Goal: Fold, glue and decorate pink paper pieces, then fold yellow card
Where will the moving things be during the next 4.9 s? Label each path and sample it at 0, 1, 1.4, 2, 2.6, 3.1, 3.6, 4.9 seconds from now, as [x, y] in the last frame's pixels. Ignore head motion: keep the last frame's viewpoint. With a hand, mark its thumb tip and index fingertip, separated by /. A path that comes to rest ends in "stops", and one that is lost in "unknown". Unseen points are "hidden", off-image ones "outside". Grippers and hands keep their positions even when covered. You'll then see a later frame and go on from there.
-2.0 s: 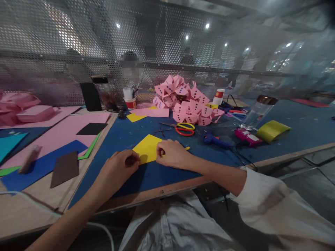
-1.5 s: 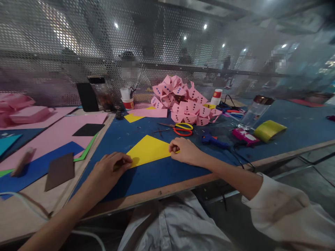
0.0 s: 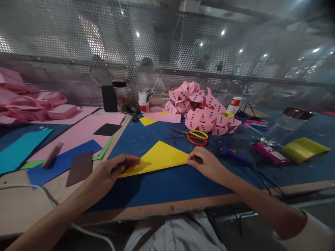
yellow triangular card: [160, 157] [160, 153] [165, 134] [167, 142] [168, 142] [168, 144] [167, 148] [171, 153]
left hand: [130, 164]/[139, 161] [148, 145]/[150, 144] [134, 130]/[143, 133] [149, 152]/[153, 137] [152, 154]/[154, 138] [152, 161]/[155, 151] [151, 159]/[155, 152] [162, 166]/[162, 168]
right hand: [189, 161]/[189, 162] [194, 155]/[193, 156] [202, 148]/[201, 149] [197, 155]/[197, 155] [198, 150]/[199, 145] [197, 151]/[197, 147] [186, 162]/[183, 159] [182, 165]/[183, 165]

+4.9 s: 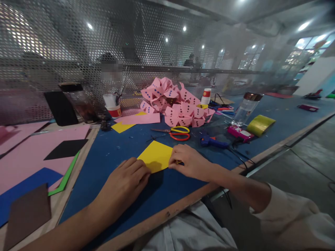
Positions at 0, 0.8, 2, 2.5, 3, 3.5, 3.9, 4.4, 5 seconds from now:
right hand: [169, 167]/[170, 166] [162, 169]/[163, 167] [165, 167]/[166, 168] [172, 166]/[172, 165] [175, 164]/[176, 164] [177, 160]/[178, 163] [183, 162]/[184, 161] [183, 160]/[185, 160] [186, 157]/[188, 159]

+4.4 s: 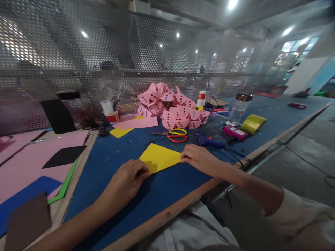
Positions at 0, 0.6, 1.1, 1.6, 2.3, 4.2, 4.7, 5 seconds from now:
left hand: [148, 172]/[147, 176] [149, 171]/[147, 175] [149, 171]/[147, 175] [149, 172]/[146, 175] [149, 172]/[147, 176] [149, 172]/[148, 176] [147, 175]/[147, 177] [141, 180]/[142, 179]
right hand: [182, 161]/[183, 161] [184, 158]/[186, 160] stops

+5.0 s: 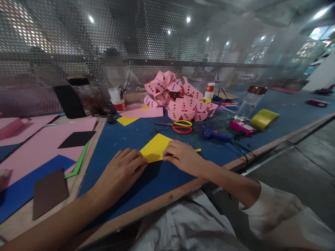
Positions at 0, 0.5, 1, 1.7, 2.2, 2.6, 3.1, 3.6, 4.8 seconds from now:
left hand: [146, 165]/[147, 165] [143, 164]/[144, 165] [139, 161]/[140, 166] [133, 164]/[135, 166] [128, 163]/[130, 165] [123, 165]/[129, 167] [123, 166]/[127, 167] [122, 165]/[125, 166] [126, 166]/[127, 167]

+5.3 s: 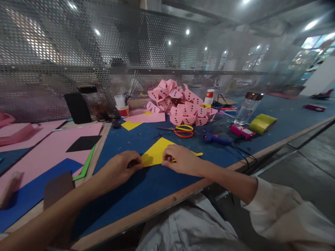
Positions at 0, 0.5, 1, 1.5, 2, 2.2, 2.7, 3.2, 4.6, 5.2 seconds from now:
red and yellow scissors: [178, 130] [178, 130] [178, 130] [178, 130] [178, 130] [178, 130] [178, 130] [178, 130] [177, 131] [186, 141]
left hand: [143, 164]/[139, 168] [143, 165]/[140, 168] [147, 164]/[147, 165] [147, 164]/[146, 167] stops
right hand: [164, 164]/[166, 162] [155, 164]/[157, 163] [154, 164]/[159, 161] [157, 164]/[161, 162] [167, 161]/[169, 161] [167, 160]/[169, 161] [176, 158]/[177, 159] [186, 156]/[187, 157] [181, 134]/[177, 125] [187, 146]/[190, 140]

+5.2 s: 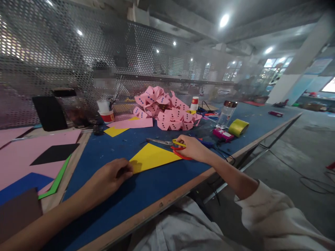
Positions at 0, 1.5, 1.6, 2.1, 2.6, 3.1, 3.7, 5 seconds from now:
left hand: [133, 171]/[130, 175] [131, 172]/[129, 176] [132, 172]/[129, 176] [137, 173]/[134, 174] [149, 166]/[145, 170] [147, 169]/[144, 174] [149, 169]/[146, 170] [146, 172]/[158, 170]
right hand: [174, 151]/[176, 145] [177, 160]/[177, 160] [177, 161]/[178, 160] [176, 159]/[178, 159] [174, 160]/[178, 161] [163, 168]/[167, 166] [162, 168]/[166, 163] [168, 165]/[175, 163]

